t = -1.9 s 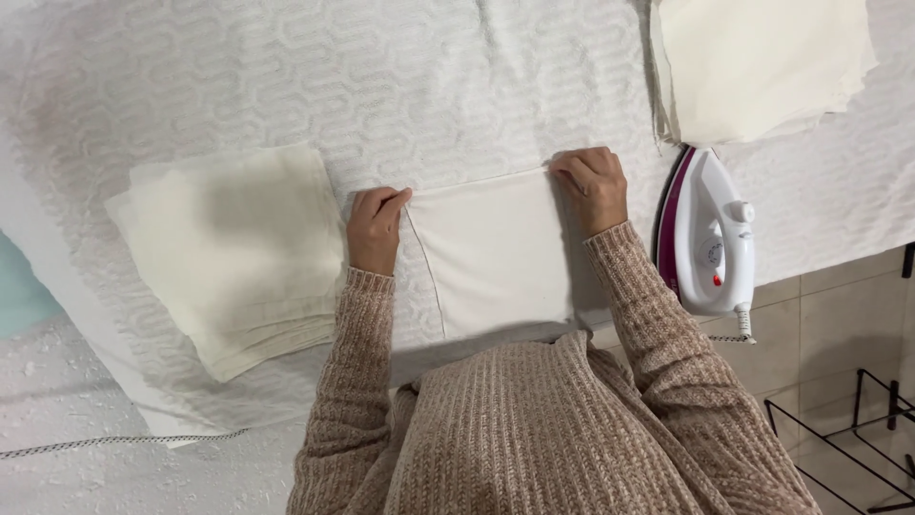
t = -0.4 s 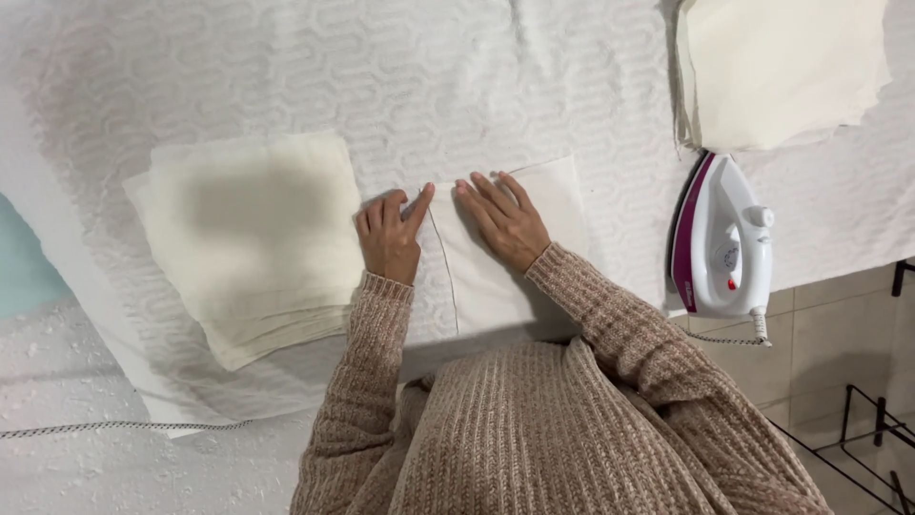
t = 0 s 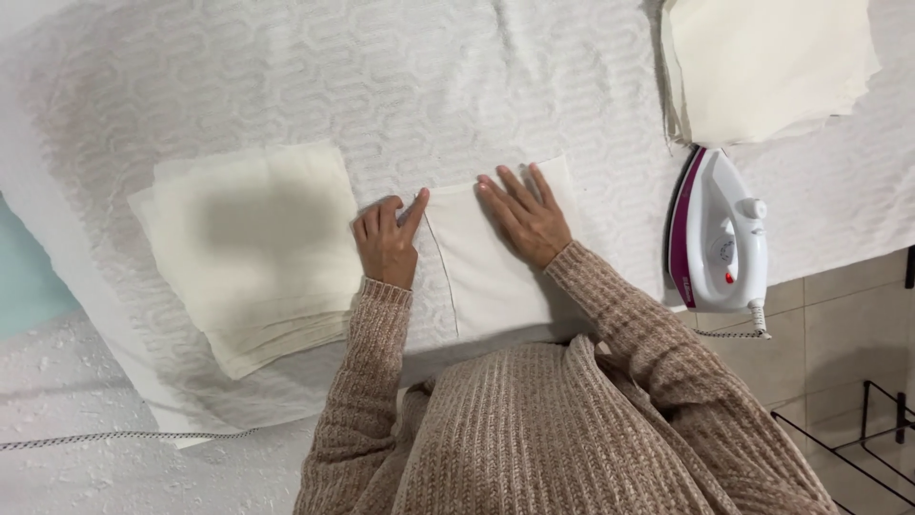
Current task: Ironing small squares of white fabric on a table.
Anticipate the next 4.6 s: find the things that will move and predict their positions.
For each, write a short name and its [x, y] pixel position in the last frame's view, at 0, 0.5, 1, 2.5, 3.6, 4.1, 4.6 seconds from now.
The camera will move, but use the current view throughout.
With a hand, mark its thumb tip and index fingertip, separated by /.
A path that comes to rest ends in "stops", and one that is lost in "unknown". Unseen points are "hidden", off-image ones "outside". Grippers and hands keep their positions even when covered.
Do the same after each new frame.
left hand: [395, 213]/[426, 187] [403, 208]/[426, 186] [406, 220]/[425, 191] [504, 222]/[493, 183] [528, 213]/[518, 176] [540, 210]/[538, 167] [542, 211]/[540, 168]
right hand: [491, 204]/[476, 180] [510, 175]/[515, 153] [477, 181]/[480, 182] [516, 173]/[519, 173] [545, 170]/[545, 172] [554, 171]/[552, 172] [700, 192]/[731, 174]

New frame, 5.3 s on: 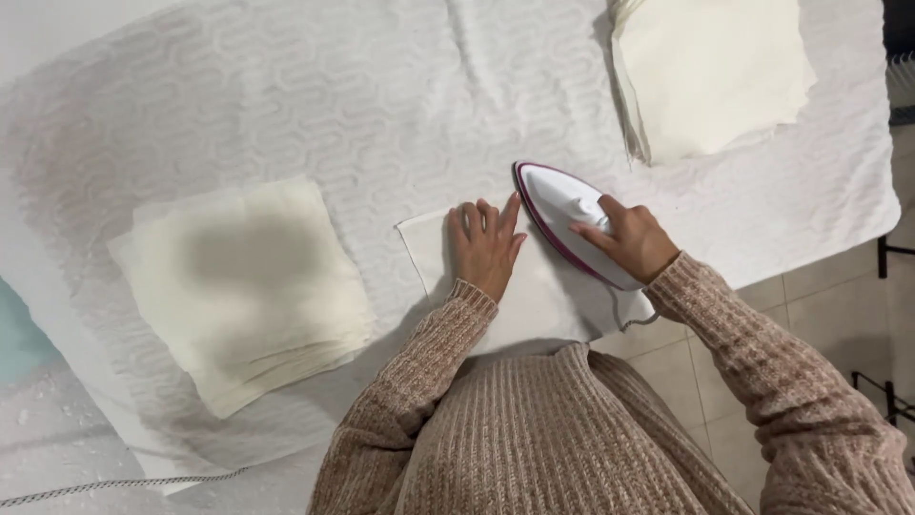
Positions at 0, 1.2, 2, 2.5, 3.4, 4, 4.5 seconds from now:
white and magenta iron: [579, 226] [492, 193] [444, 192] [429, 198] [565, 186] [476, 196] [518, 202]
left hand: [522, 231]/[512, 191] [375, 216]/[379, 209] [335, 225]/[354, 229] [332, 236]/[323, 218] [418, 237]/[390, 203] [391, 241]/[348, 215] [412, 211]/[397, 184]
right hand: [573, 229]/[599, 218] [494, 217]/[508, 185] [438, 221]/[449, 189] [417, 224]/[434, 193] [561, 191]/[586, 172] [461, 221]/[478, 190] [511, 208]/[530, 180]

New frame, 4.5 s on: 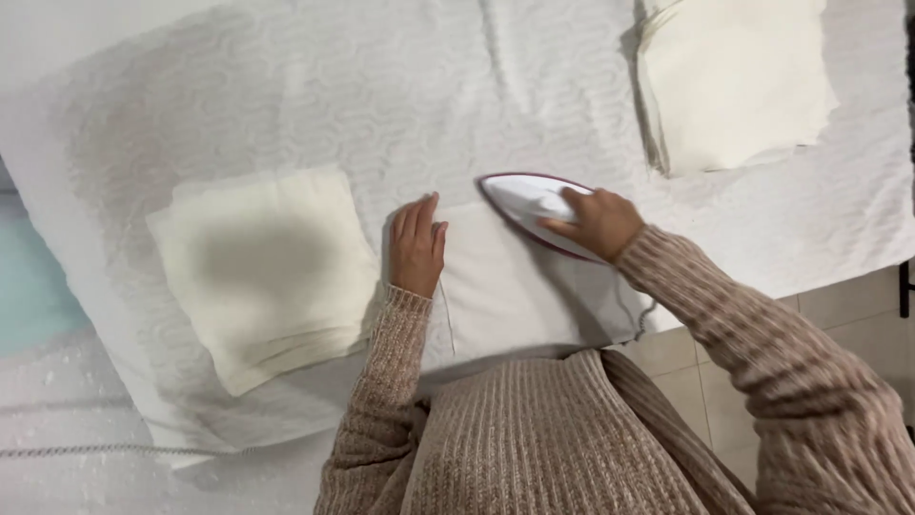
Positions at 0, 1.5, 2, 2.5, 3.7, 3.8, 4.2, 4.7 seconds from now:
white and magenta iron: [550, 216] [690, 254] [690, 254] [690, 254] [677, 281] [666, 310] [663, 335] [636, 332]
left hand: [447, 219]/[436, 192] [483, 249]/[482, 237] [514, 347]/[514, 320] [571, 328]/[573, 319] [575, 331]/[571, 331] [574, 331]/[569, 331] [570, 333]/[569, 328] [532, 338]/[526, 337]
right hand: [543, 221]/[562, 196] [569, 243]/[581, 260] [582, 320]/[580, 318] [583, 324]/[590, 317] [677, 293]/[704, 294] [675, 327]/[693, 308] [664, 366]/[675, 336] [633, 364]/[648, 338]

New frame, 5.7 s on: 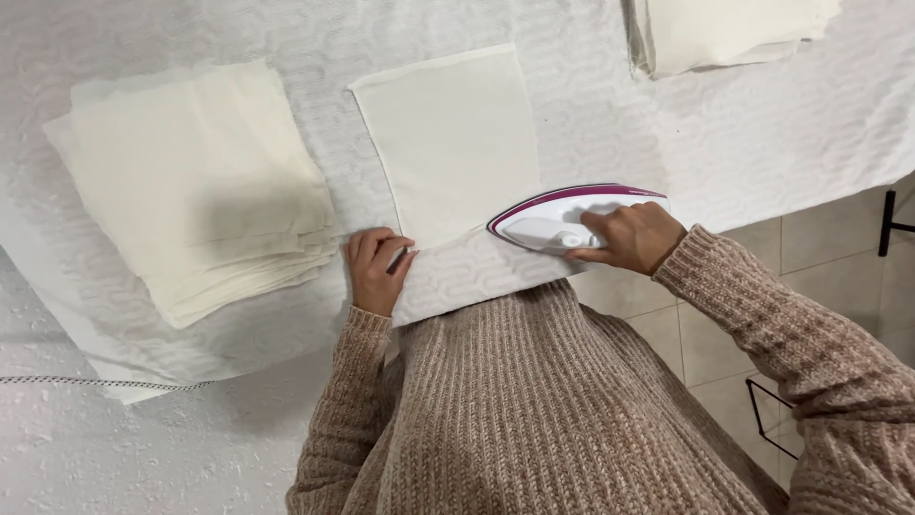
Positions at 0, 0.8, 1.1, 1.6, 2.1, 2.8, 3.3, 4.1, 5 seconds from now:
white and magenta iron: [575, 220] [563, 223] [542, 228] [509, 238] [527, 241] [609, 240] [617, 245] [452, 237] [441, 242]
left hand: [416, 247]/[411, 243] [412, 236]/[401, 238] [415, 237]/[404, 238] [408, 230]/[403, 231] [432, 283]/[427, 265] [470, 274]/[456, 247] [469, 269]/[455, 242] [400, 271]/[396, 235] [371, 253]/[377, 241]
right hand: [568, 252]/[587, 226] [553, 254]/[573, 229] [531, 256]/[552, 234] [494, 269]/[520, 249] [508, 267]/[534, 248] [610, 253]/[633, 236] [613, 265]/[629, 251] [445, 247]/[473, 248] [429, 249]/[459, 256]

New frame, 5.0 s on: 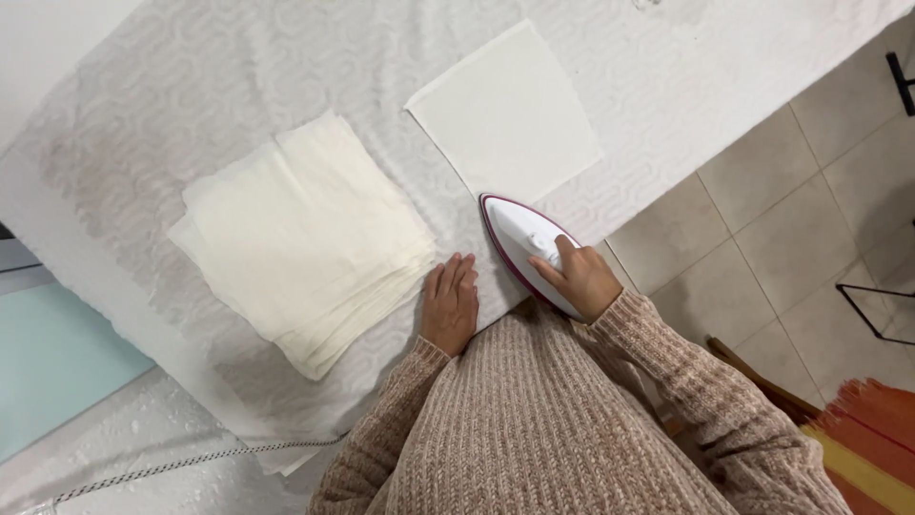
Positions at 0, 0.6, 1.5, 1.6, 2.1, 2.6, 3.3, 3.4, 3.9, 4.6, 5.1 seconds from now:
white and magenta iron: [533, 252] [571, 213] [660, 88] [660, 88] [660, 88] [660, 88] [672, 90] [667, 93] [647, 117] stops
white fabric square: [505, 117] [505, 117] [417, 120] [428, 112] outside outside stops
white fabric square: [300, 232] [300, 232] [300, 232] [300, 232] [300, 232] [300, 232] [300, 232] [300, 232] [210, 213] [333, 114] [453, 123]
left hand: [474, 284]/[475, 271] [460, 263]/[461, 250] [420, 55]/[404, 31] [431, 52]/[424, 31] outside outside [300, 250]/[298, 240] [292, 257]/[281, 246] [276, 246]/[272, 241] [200, 117]/[190, 89] [336, 130]/[344, 119]
right hand: [525, 262]/[552, 258] [562, 214]/[588, 219] [540, 81]/[556, 44] [495, 92]/[513, 38] outside outside [694, 111]/[712, 61] [667, 106]/[693, 47] [287, 241]/[278, 234] [406, 6]/outside [569, 110]/[566, 110]

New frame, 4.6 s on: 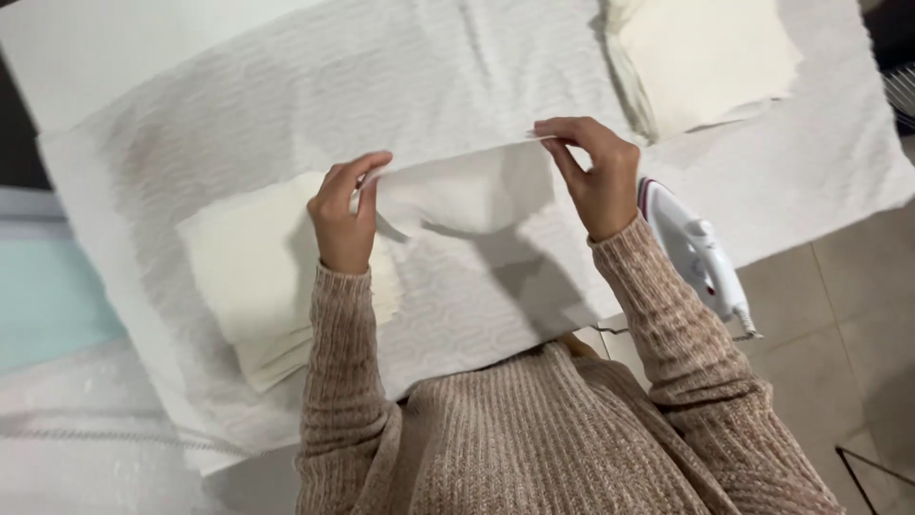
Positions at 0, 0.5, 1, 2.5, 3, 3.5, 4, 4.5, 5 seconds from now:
white and magenta iron: [689, 252] [689, 252] [689, 252] [689, 252] [689, 252] [685, 265] [511, 258] [444, 219] [469, 220]
white fabric square: [460, 189] [542, 213] [575, 210] [508, 251] [508, 239] stops
left hand: [378, 171]/[386, 155] [458, 200]/[467, 195] [490, 166]/[504, 155] [439, 210]/[427, 185] [529, 228]/[542, 199] [474, 236]/[468, 199] [430, 249]/[413, 220] [426, 255]/[410, 220] [426, 249]/[418, 204]
right hand: [543, 138]/[538, 131] [633, 228]/[632, 228] [597, 313]/[597, 308] [506, 305]/[526, 258] [509, 295]/[528, 251] [685, 274]/[702, 273] [510, 271]/[527, 272] [454, 232]/[481, 236] [477, 231]/[505, 233]

